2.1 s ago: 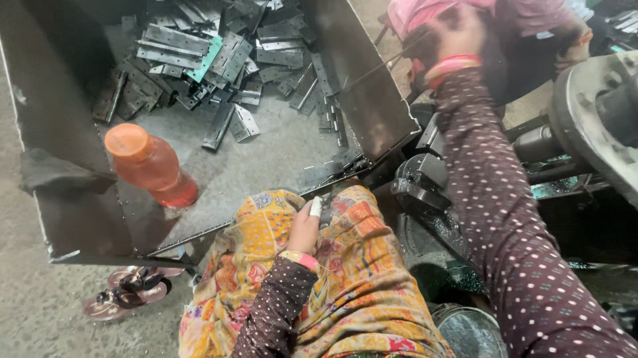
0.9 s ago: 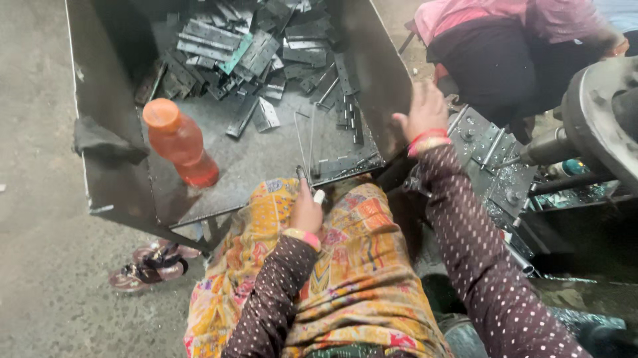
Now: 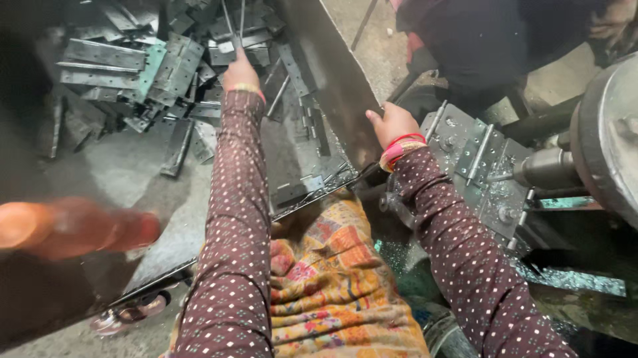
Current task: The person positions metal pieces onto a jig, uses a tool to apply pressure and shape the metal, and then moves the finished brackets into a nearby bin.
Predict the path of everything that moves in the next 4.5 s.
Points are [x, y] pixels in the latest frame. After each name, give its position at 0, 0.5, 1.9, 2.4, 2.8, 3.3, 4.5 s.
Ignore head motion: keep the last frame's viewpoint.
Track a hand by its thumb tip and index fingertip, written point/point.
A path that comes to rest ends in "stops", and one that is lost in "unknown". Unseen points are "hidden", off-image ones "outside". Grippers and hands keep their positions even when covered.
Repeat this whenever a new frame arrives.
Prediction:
thin metal tongs: [235, 25] [248, 135] [123, 62] [69, 98] [158, 152] [200, 75] [243, 86]
left hand: [245, 66]/[237, 49] [233, 180]/[233, 152] [158, 109]/[130, 82] [105, 125]/[91, 115] [183, 200]/[156, 176] [205, 126]/[195, 100] [240, 143]/[233, 121]
right hand: [368, 114]/[383, 109] [365, 112]/[382, 108] [363, 106]/[381, 99] [358, 104]/[376, 95] [357, 98]/[376, 90] [360, 105]/[379, 102] [362, 109]/[379, 101]

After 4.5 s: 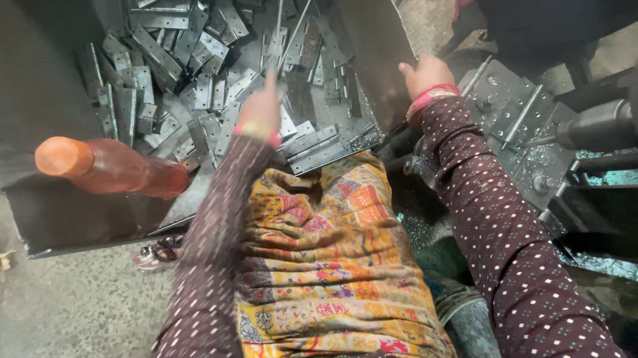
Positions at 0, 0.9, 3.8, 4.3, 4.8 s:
thin metal tongs: [281, 42] [243, 88] hidden hidden hidden
left hand: [275, 101]/[269, 77] [231, 145]/[229, 118] [314, 181]/[306, 157] [338, 167]/[336, 162] [299, 138]/[295, 119]

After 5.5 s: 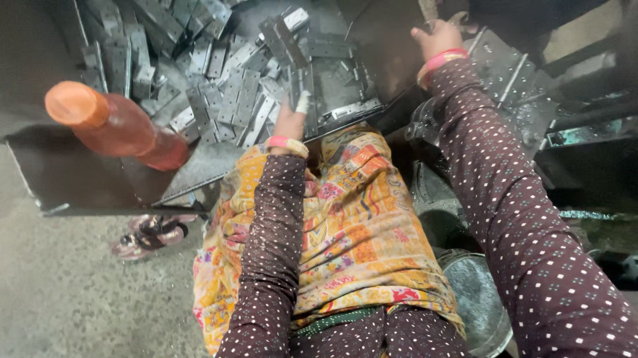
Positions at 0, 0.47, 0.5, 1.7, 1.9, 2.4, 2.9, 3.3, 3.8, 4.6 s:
steel hinge: [302, 92] [325, 104] [329, 107] [495, 123] [495, 125] [493, 119] [494, 119] [491, 109] [493, 105] [505, 84]
metal press lever: hidden hidden hidden [449, 191] [452, 190] [441, 191] [439, 196] [432, 202] [427, 205] [441, 186]
left hand: [305, 98]/[294, 89] [324, 109]/[312, 89] [330, 112]/[319, 90] [482, 151]/[477, 135] [477, 152]/[476, 135] [484, 142]/[478, 128] [480, 144]/[477, 126] [475, 131]/[475, 116] [472, 135]/[471, 121] [479, 116]/[480, 106]
right hand: [416, 31]/[432, 27] [484, 167]/[509, 164] [485, 178]/[510, 179] [439, 214]/[459, 209] [438, 214]/[459, 209] [427, 214]/[448, 209] [424, 217]/[444, 212] [415, 222]/[435, 219] [417, 220]/[435, 216] [423, 212]/[448, 207]

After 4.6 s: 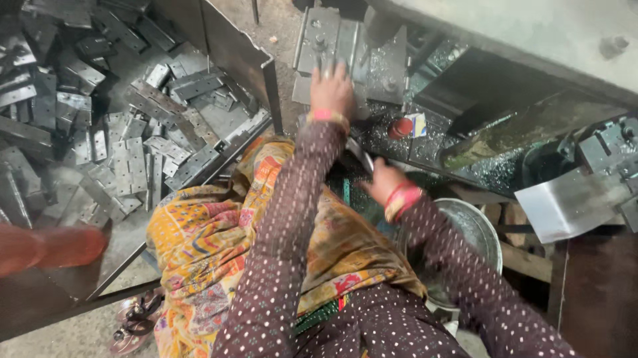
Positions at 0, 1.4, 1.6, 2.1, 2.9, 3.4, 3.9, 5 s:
steel hinge: [351, 48] [364, 114] [369, 117] [345, 86] [351, 80] [351, 67] [352, 49] [351, 43]
metal press lever: [362, 157] [368, 159] [364, 161] [365, 159] [360, 167] [360, 170] [359, 170] [349, 161]
left hand: [347, 84]/[346, 75] [350, 139]/[349, 122] [355, 130]/[356, 123] [349, 100]/[334, 83] [352, 103]/[344, 92] [348, 101]/[341, 86] [348, 93]/[346, 80] [120, 168]/[111, 165]
right hand: [358, 188]/[379, 172] [375, 170]/[391, 150] [378, 168]/[393, 149] [378, 168]/[389, 154] [360, 193]/[375, 178] [357, 195]/[375, 180] [357, 196]/[375, 182] [363, 174]/[369, 159]

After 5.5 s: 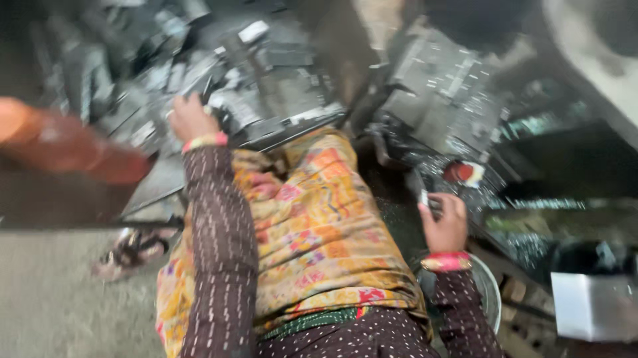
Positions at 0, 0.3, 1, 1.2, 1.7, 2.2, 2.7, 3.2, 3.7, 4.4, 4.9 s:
steel hinge: [202, 97] [357, 64] [439, 122] [442, 113] [441, 109] [448, 94] [455, 83] [455, 73] [445, 116] [423, 109] [444, 114]
metal press lever: [420, 189] [423, 188] [425, 191] [424, 191] [404, 203] [407, 204] [405, 199] [408, 196] [429, 186] [427, 183] [424, 188]
left hand: [205, 112]/[199, 99] [341, 97]/[354, 69] [427, 153]/[427, 134] [432, 141]/[432, 121] [430, 134]/[429, 117] [440, 123]/[436, 104] [444, 115]/[440, 106] [441, 101]/[441, 92] [425, 150]/[427, 134] [438, 135]/[445, 120] [432, 141]/[434, 125]
right hand: [422, 206]/[433, 197] [423, 207]/[432, 200] [412, 208]/[435, 193] [413, 208]/[435, 192] [396, 218]/[412, 215] [396, 220]/[414, 219] [396, 221]/[414, 216] [398, 220]/[419, 213] [431, 196]/[455, 183] [432, 196]/[446, 187] [422, 203]/[439, 194]

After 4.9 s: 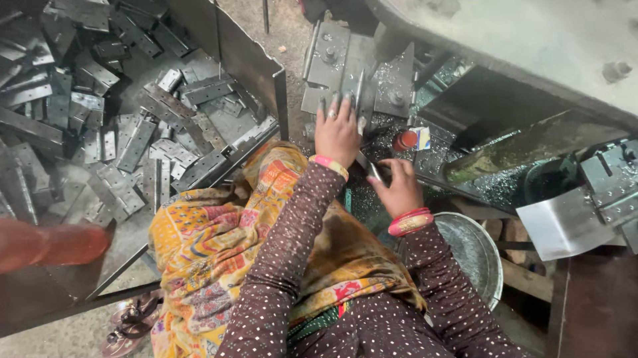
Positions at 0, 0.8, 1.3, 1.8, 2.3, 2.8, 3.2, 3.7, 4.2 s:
steel hinge: [358, 94] [356, 78] [359, 60] [361, 43] [361, 53] stops
steel hinge: hidden hidden hidden hidden hidden [196, 135] [347, 101] [350, 102] [357, 93]
metal press lever: [369, 167] [362, 184] [361, 181] [364, 179] [360, 174] [363, 171] [368, 177] [364, 175] [369, 173]
left hand: [354, 123]/[351, 107] [353, 112]/[348, 94] [357, 97]/[352, 86] [354, 80]/[352, 68] [246, 136]/[245, 130] [221, 155]/[215, 141] [353, 125]/[356, 89] [349, 121]/[343, 112] [358, 120]/[350, 107]
right hand: [371, 182]/[384, 168] [358, 205]/[374, 193] [359, 204]/[373, 191] [361, 200]/[380, 189] [367, 187]/[382, 164] [368, 187]/[383, 165] [368, 188]/[383, 167] [366, 188]/[381, 168] [364, 197]/[382, 177]

